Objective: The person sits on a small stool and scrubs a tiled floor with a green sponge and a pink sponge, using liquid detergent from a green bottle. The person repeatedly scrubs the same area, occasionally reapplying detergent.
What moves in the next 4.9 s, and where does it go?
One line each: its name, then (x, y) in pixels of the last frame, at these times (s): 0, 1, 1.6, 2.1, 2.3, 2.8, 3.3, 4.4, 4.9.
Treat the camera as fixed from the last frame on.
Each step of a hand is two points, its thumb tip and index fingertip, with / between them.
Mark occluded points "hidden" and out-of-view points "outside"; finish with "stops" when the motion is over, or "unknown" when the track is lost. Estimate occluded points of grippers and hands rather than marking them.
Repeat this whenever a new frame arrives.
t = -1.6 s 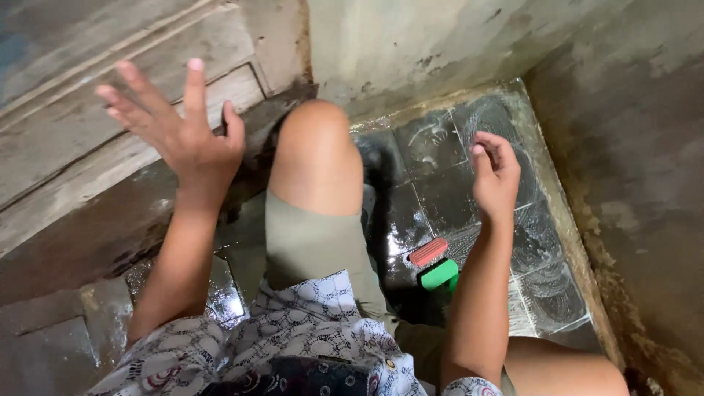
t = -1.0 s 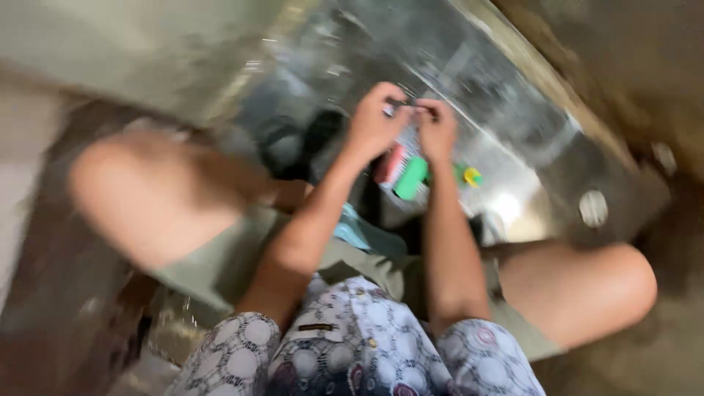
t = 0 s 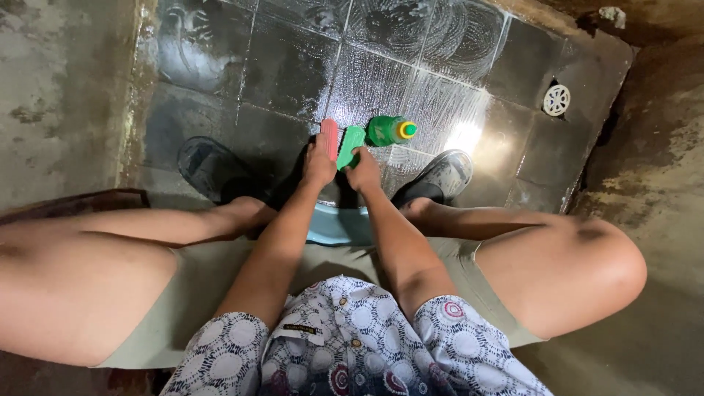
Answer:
pink scrub brush: (328, 140) (320, 158) (318, 169) stops
green scrub brush: (350, 147) (340, 170) stops
green detergent bottle with yellow cap: (388, 131) (391, 130) (378, 121) (355, 108) (346, 101) (327, 118) (333, 149) (339, 155) (369, 133)
left hand: (332, 161)/(324, 136) (322, 174)/(312, 158) (361, 138)/(348, 103) (365, 116)/(362, 93) (356, 104)/(352, 75) (327, 90)/(325, 87) (333, 108)/(320, 107) (342, 114)/(330, 115) (388, 114)/(383, 92)
right hand: (347, 168)/(354, 155) (381, 140)/(403, 130) (366, 123)/(380, 113) (346, 122)/(352, 108) (333, 118)/(345, 100) (330, 150)/(340, 126) (330, 169)/(342, 166) (337, 174)/(350, 172) (355, 151)/(368, 145)

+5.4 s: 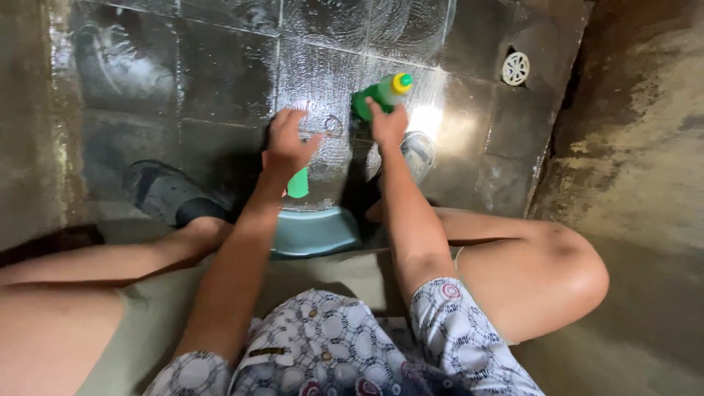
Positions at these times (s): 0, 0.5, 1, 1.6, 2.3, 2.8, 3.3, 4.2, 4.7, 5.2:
pink scrub brush: (267, 167) (277, 167) (267, 169) (238, 156) (187, 14) (209, 75) (170, 52) (196, 106) (178, 6) (210, 117)
green scrub brush: (298, 181) (298, 181) (298, 181) (272, 148) (254, 13) (262, 104) (249, 10) (216, 18) (285, 65) (237, 70)
green detergent bottle with yellow cap: (380, 98) (426, 93) stops
left hand: (319, 138)/(307, 115) (297, 181)/(266, 158) (275, 182)/(258, 158) (242, 163)/(226, 144) (198, 26)/outside (211, 77)/(208, 52) (179, 57)/(165, 33) (206, 111)/(194, 85) (187, 17)/outside (223, 125)/(209, 97)
right hand: (370, 102)/(387, 100) (402, 94)/(420, 98) (297, 168)/(310, 158) (261, 172)/(263, 140) (231, 20)/outside (248, 106)/(247, 84) (230, 17)/outside (216, 27)/outside (272, 73)/(268, 45) (226, 70)/(214, 52)

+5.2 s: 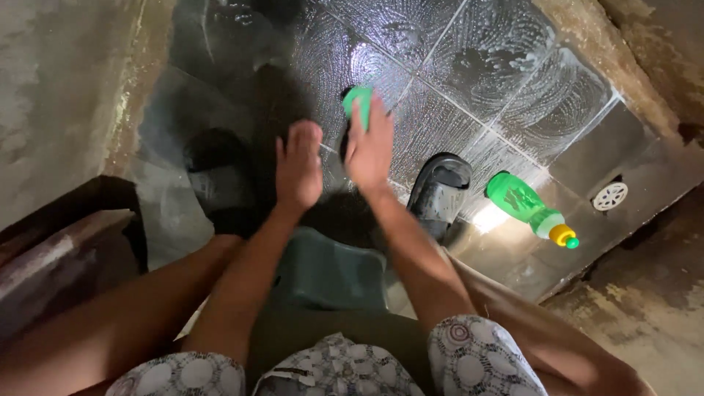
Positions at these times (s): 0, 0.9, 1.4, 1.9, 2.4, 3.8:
pink scrub brush: (305, 142) (290, 91) (334, 24) (303, 130) (282, 34) (274, 36)
green scrub brush: (359, 109) (333, 72) (396, 69) (333, 137) (398, 64) (398, 52)
left hand: (316, 160)/(316, 128) (303, 108)/(301, 79) (342, 41)/(349, 3) (313, 149)/(315, 117) (293, 61)/(296, 16) (287, 61)/(289, 18)
right hand: (355, 122)/(352, 96) (322, 94)/(319, 57) (371, 78)/(401, 48) (318, 153)/(317, 123) (374, 81)/(392, 45) (379, 70)/(390, 35)

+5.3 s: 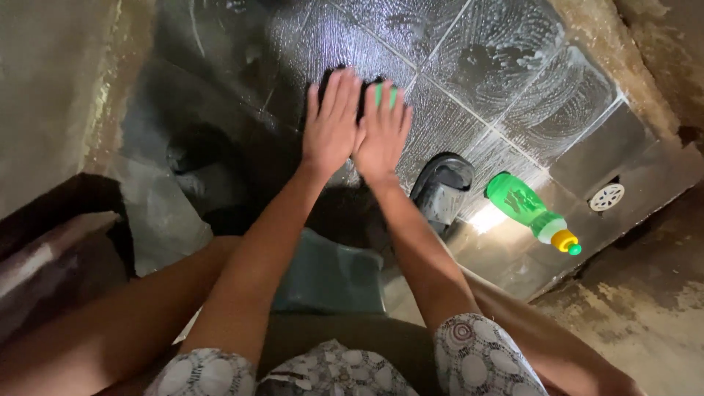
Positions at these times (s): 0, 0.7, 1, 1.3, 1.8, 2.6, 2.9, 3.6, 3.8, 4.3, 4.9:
pink scrub brush: (341, 93) (341, 133) (350, 130) (400, 45) (351, 138) (410, 34) (375, 106) (363, 113) (403, 38) (364, 99) (347, 112)
green scrub brush: (384, 101) (379, 150) (389, 144) (439, 60) (392, 151) (452, 51) (420, 120) (411, 128) (454, 49) (411, 118) (393, 129)
left hand: (365, 115)/(356, 76) (355, 153)/(362, 123) (365, 150)/(374, 120) (421, 72)/(427, 31) (366, 159)/(373, 128) (435, 64)/(436, 20) (397, 130)/(397, 92) (388, 132)/(388, 102) (430, 62)/(427, 21) (385, 123)/(386, 89) (368, 135)/(372, 102)
right hand: (364, 116)/(375, 85) (353, 158)/(371, 136) (366, 151)/(381, 126) (409, 75)/(433, 43) (368, 157)/(387, 133) (423, 64)/(448, 31) (393, 125)/(417, 99) (386, 129)/(407, 107) (420, 67)/(450, 31) (385, 124)/(407, 97) (367, 134)/(391, 109)

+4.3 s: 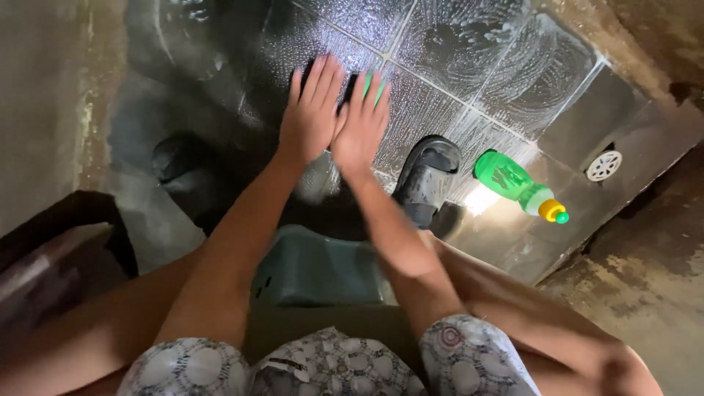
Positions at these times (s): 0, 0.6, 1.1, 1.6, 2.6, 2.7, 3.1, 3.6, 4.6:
pink scrub brush: (321, 80) (308, 96) (324, 14) hidden hidden hidden (304, 25) (286, 158) (261, 136)
green scrub brush: (372, 95) (357, 109) (380, 34) (323, 29) (404, 36) (414, 49) (349, 48) (324, 173) (338, 142)
left hand: (346, 102)/(341, 67) (333, 116)/(329, 82) (352, 37)/outside (275, 50)/(279, 12) (291, 19)/(294, 15) (289, 17)/(292, 4) (322, 46)/(332, 5) (299, 178)/(307, 147) (272, 151)/(276, 124)
right hand: (347, 103)/(364, 74) (333, 117)/(352, 89) (352, 45)/(374, 15) (307, 56)/(304, 16) (377, 50)/(402, 18) (389, 59)/(417, 30) (320, 61)/(339, 32) (304, 179)/(315, 158) (319, 155)/(328, 126)

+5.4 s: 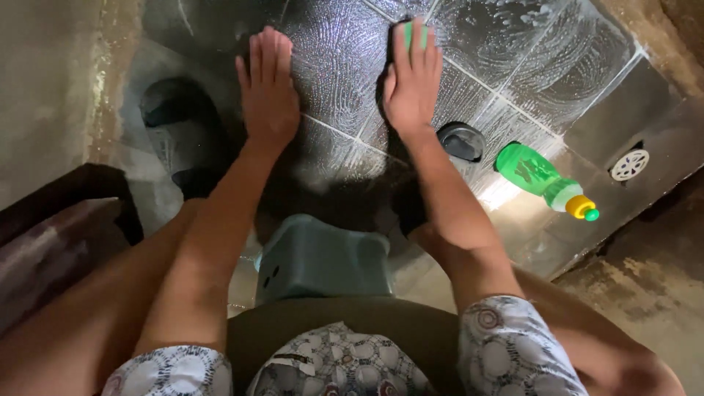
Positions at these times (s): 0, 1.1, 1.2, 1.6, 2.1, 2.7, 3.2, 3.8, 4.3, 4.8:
pink scrub brush: (272, 54) (301, 127) (292, 117) (312, 128) (297, 76) (300, 47) (314, 149) (321, 150) (299, 123) (346, 159)
green scrub brush: (415, 42) (366, 112) (392, 94) (359, 123) (396, 75) (355, 36) (320, 16) outside (416, 91) (426, 85)
left hand: (283, 79)/(284, 39) (306, 145)/(320, 119) (303, 136)/(311, 107) (309, 146)/(336, 124) (297, 95)/(317, 65) (304, 75)/(318, 35) (327, 166)/(331, 139) (335, 171)/(338, 140) (312, 137)/(315, 105) (348, 175)/(365, 148)
right hand: (394, 64)/(402, 25) (357, 127)/(343, 112) (375, 112)/(373, 78) (353, 143)/(335, 119) (388, 104)/(372, 69) (365, 67)/(336, 36) (330, 47)/(293, 27) outside (398, 108)/(402, 74) (406, 102)/(413, 68)

